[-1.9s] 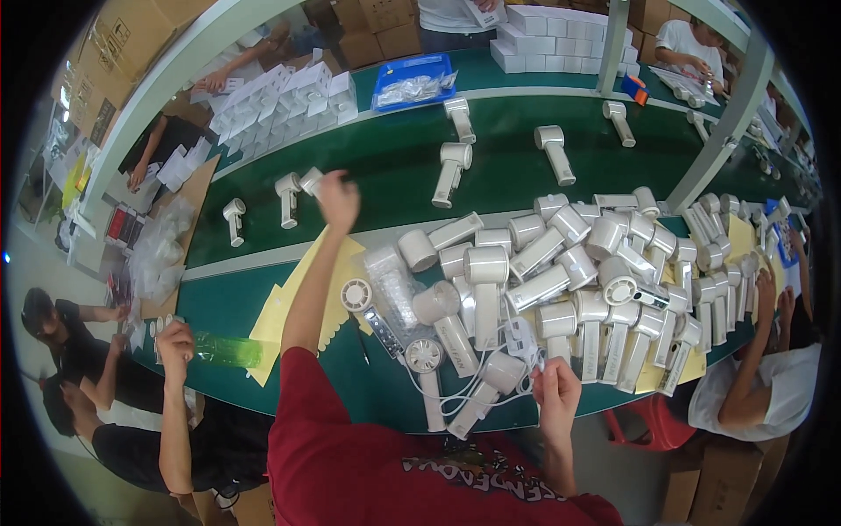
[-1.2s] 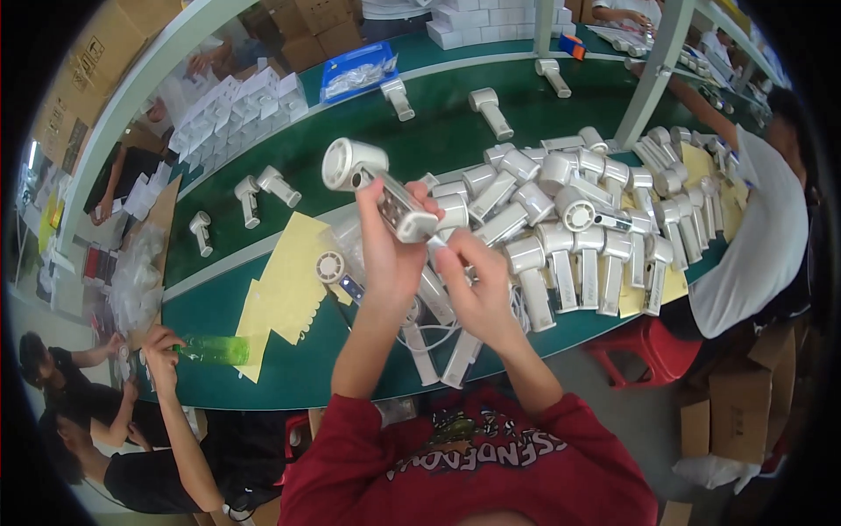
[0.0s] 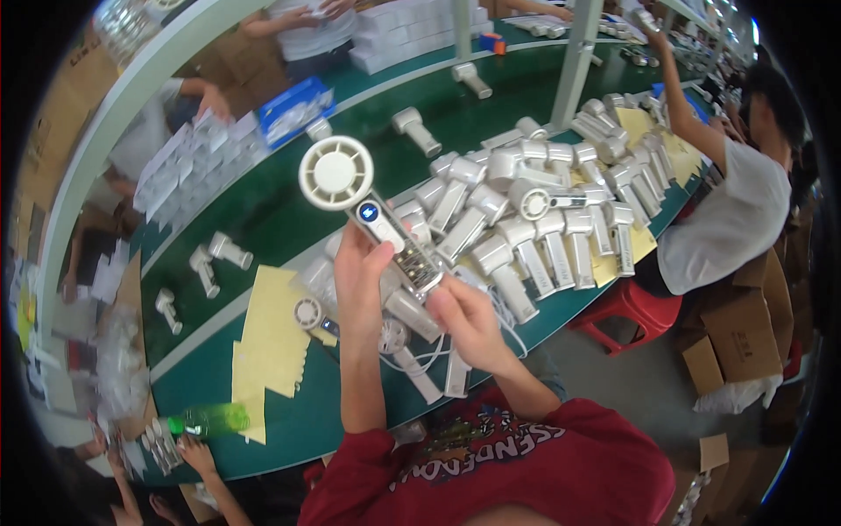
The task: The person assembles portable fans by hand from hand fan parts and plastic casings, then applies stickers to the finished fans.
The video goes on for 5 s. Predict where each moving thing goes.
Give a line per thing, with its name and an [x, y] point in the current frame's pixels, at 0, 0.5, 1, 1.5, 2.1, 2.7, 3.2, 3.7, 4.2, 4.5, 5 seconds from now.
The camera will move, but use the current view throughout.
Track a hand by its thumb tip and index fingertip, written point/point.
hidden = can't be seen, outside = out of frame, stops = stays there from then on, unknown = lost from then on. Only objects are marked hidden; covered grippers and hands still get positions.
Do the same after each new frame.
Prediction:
white handheld fan: [369, 214] [356, 231] [338, 269] [267, 200] [260, 220] [228, 256] stops
white handheld fan: [321, 130] [321, 130] [321, 130] [321, 130] [321, 130] [321, 130] [374, 93] [426, 241] [396, 248] [383, 249] [377, 241]
white charging cable: [489, 322] [489, 326] [455, 327] [478, 311] [462, 302] [454, 307] [478, 289] [452, 313] [443, 343] stops
left hand: [384, 244]/[381, 205] [365, 252]/[379, 216] [363, 269]/[360, 210] [259, 183]/[271, 183] [259, 208]/[266, 210] [297, 173]/[278, 177] [330, 111]/[353, 114] [393, 217]/[419, 211] [397, 242]/[399, 222] [400, 255]/[393, 230] [382, 244]/[393, 222]
right hand: [435, 295]/[433, 311] [421, 317]/[422, 334] [418, 323]/[419, 318] [447, 313]/[447, 322] [444, 299]/[443, 319] [472, 289]/[456, 286] [477, 267]/[469, 275] [454, 302]/[464, 308] [446, 313]/[444, 331] [446, 312]/[439, 334] [442, 308]/[439, 317]

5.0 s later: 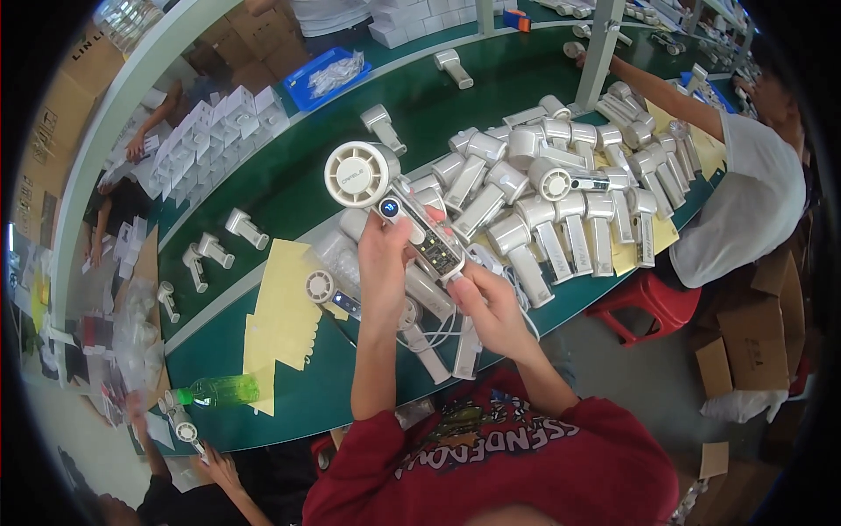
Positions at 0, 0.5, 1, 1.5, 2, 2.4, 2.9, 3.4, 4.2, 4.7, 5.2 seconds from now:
white handheld fan: [392, 210] [387, 212] [421, 220] [352, 196] [327, 183] [362, 210] [352, 224] [368, 232] [265, 196] [253, 217] [253, 217]
white handheld fan: [382, 129] [382, 129] [382, 129] [382, 129] [382, 129] [382, 129] [382, 129] [382, 129] [382, 129] [382, 129] [338, 142]
white charging cable: [457, 316] [444, 312] [448, 313] [401, 310] [464, 269] [430, 244] [477, 366] [474, 301] [540, 314] [569, 310] [576, 332]
left hand: [400, 214]/[413, 193] [427, 225]/[407, 195] [449, 250]/[428, 224] [322, 188]/[366, 167] [346, 191]/[322, 177] [401, 231]/[345, 200] [388, 258]/[364, 217] [395, 259]/[370, 223] [289, 201]/[278, 196] [342, 223]/[343, 215] [361, 136]/[364, 137]
right hand: [458, 283]/[455, 293] [446, 275]/[450, 265] [425, 220]/[417, 187] [393, 285]/[386, 309] [458, 242]/[462, 240] [400, 227]/[393, 200] [413, 361]/[408, 348] [413, 279]/[414, 262] [580, 266]/[576, 266] [624, 266]/[631, 271] [649, 288]/[642, 277]

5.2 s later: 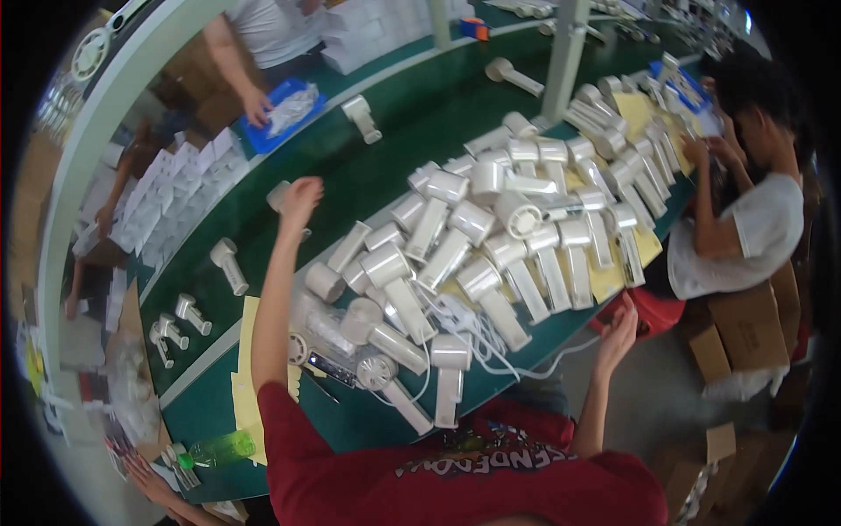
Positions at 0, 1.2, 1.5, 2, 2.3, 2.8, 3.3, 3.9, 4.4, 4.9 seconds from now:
white handheld fan: [229, 264] [229, 264] [229, 264] [229, 264] [229, 264] [211, 281] [216, 268] [190, 314] stops
white handheld fan: [286, 205] [226, 397] [224, 386] [245, 315] [250, 316] [396, 295] [414, 295] [434, 293] [476, 286] [519, 291]
white handheld fan: [361, 118] [361, 118] [361, 118] [361, 118] [361, 118] [361, 118] [361, 118] [248, 235] [275, 194] [399, 130]
white charging cable: [559, 358] [422, 346] [418, 346] [405, 351] [397, 371] [421, 387] [442, 389] [458, 391] [477, 391] [489, 387]
left hand: [316, 181]/[321, 181] [308, 282]/[330, 260] [320, 289]/[325, 268] [354, 277]/[327, 264] [350, 311]/[315, 265] [225, 290]/[213, 303] [241, 280]/[225, 274] [276, 233]/[259, 240] [278, 205]/[286, 194] [411, 121]/[386, 127]
right hand: [631, 309]/[624, 297] [389, 341]/[394, 334] [392, 340]/[393, 341] [389, 323]/[381, 333] [376, 334]/[375, 298] [437, 350]/[429, 310] [446, 348]/[444, 316] [460, 351]/[457, 317] [486, 339]/[478, 309] [496, 345]/[498, 306]

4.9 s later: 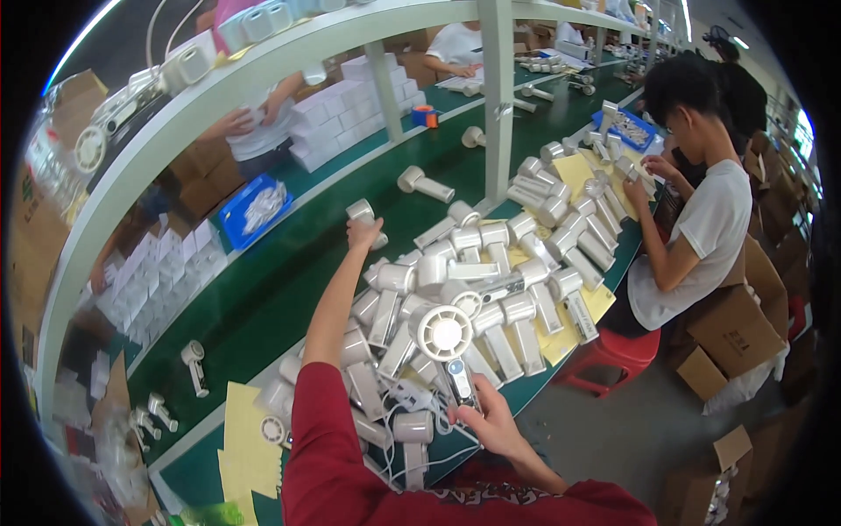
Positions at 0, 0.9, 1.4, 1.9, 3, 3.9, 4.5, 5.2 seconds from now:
white handheld fan: [452, 358] [310, 397] [268, 393] [189, 488] [216, 332] [205, 368] stops
white handheld fan: [365, 222] [332, 259] [332, 259] [332, 259] [332, 259] [320, 253] [232, 492] [217, 490]
white charging cable: [453, 447] [389, 442] [379, 452] [362, 431] [439, 423] [467, 424] [390, 429] [399, 441]
left hand: [376, 213]/[354, 220] [349, 360]/[348, 337] [333, 382]/[321, 328] [218, 406]/[235, 373] [225, 315]/[238, 318] [346, 239]/[340, 247] [278, 376]/[290, 355] [296, 410]/[293, 381]
right hand: [455, 409]/[455, 375] [368, 403]/[367, 363] [353, 397]/[357, 355] [322, 433]/[322, 430] [450, 389]/[447, 407] [490, 378]/[477, 384] [344, 423]/[356, 424] [356, 448]/[359, 453]

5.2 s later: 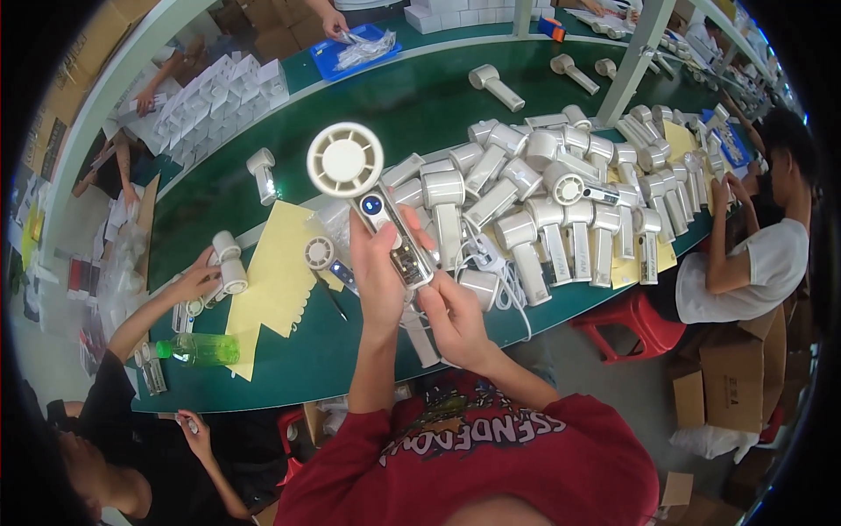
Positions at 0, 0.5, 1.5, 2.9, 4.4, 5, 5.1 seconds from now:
white handheld fan: [369, 201] [376, 213] [272, 199] [281, 151] stops
white handheld fan: [495, 87] [495, 87] [495, 87] [473, 91] [352, 221] [331, 237] [330, 235]
white charging cable: [473, 296] [472, 304] [478, 291] [524, 270] [446, 317] [424, 317] [426, 317]
left hand: [381, 222]/[385, 192] [399, 248]/[409, 195] [254, 203]/[293, 181] [453, 103]/[479, 112] [400, 266]/[381, 220] [355, 259]/[369, 224] [364, 269]/[368, 224]
right hand: [424, 292]/[422, 300] [420, 308]/[419, 309] [494, 282]/[484, 303] [536, 246]/[524, 259] [425, 310]/[407, 315] [412, 315]/[406, 316] [413, 318]/[409, 320]

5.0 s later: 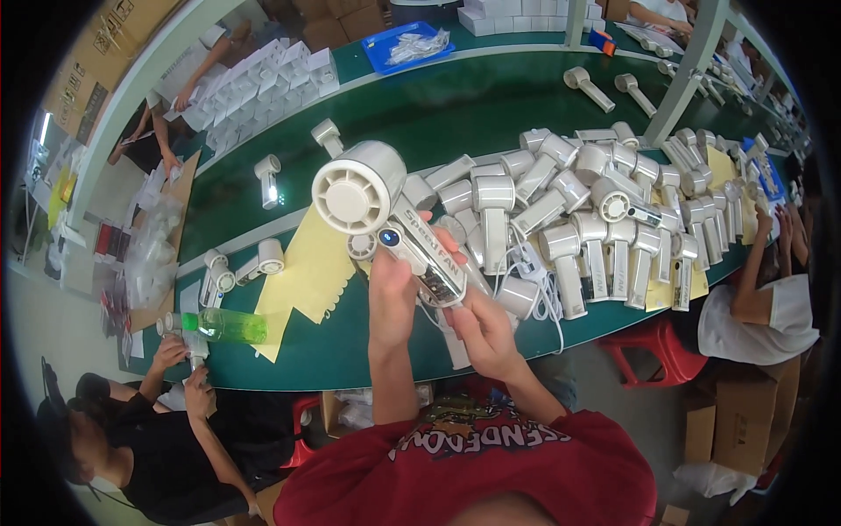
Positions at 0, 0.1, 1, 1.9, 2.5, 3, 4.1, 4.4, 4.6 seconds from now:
white handheld fan: [389, 224] [389, 221] [243, 222] [352, 133] [341, 139] stops
white handheld fan: [587, 87] [587, 87] [587, 87] [587, 87] [598, 79] [683, 93] [460, 204] stops
white charging cable: [467, 316] [468, 315] [499, 343] [526, 289] [569, 284] [537, 264] [481, 317] [473, 321] [471, 323]
left hand: [408, 249]/[424, 217] [416, 261]/[423, 216] [245, 209]/[257, 199] [360, 126]/[342, 136] [586, 103]/[573, 92] [521, 124]/[467, 70] [447, 231]/[404, 182] [443, 237]/[418, 186] [448, 247]/[428, 183]
right hand: [455, 313]/[448, 313] [456, 315]/[451, 317] [468, 338]/[469, 345] [550, 282]/[540, 294] [594, 276]/[579, 285] [559, 241]/[549, 247] [486, 294]/[476, 306] [471, 306]/[467, 318] [458, 309]/[456, 311]

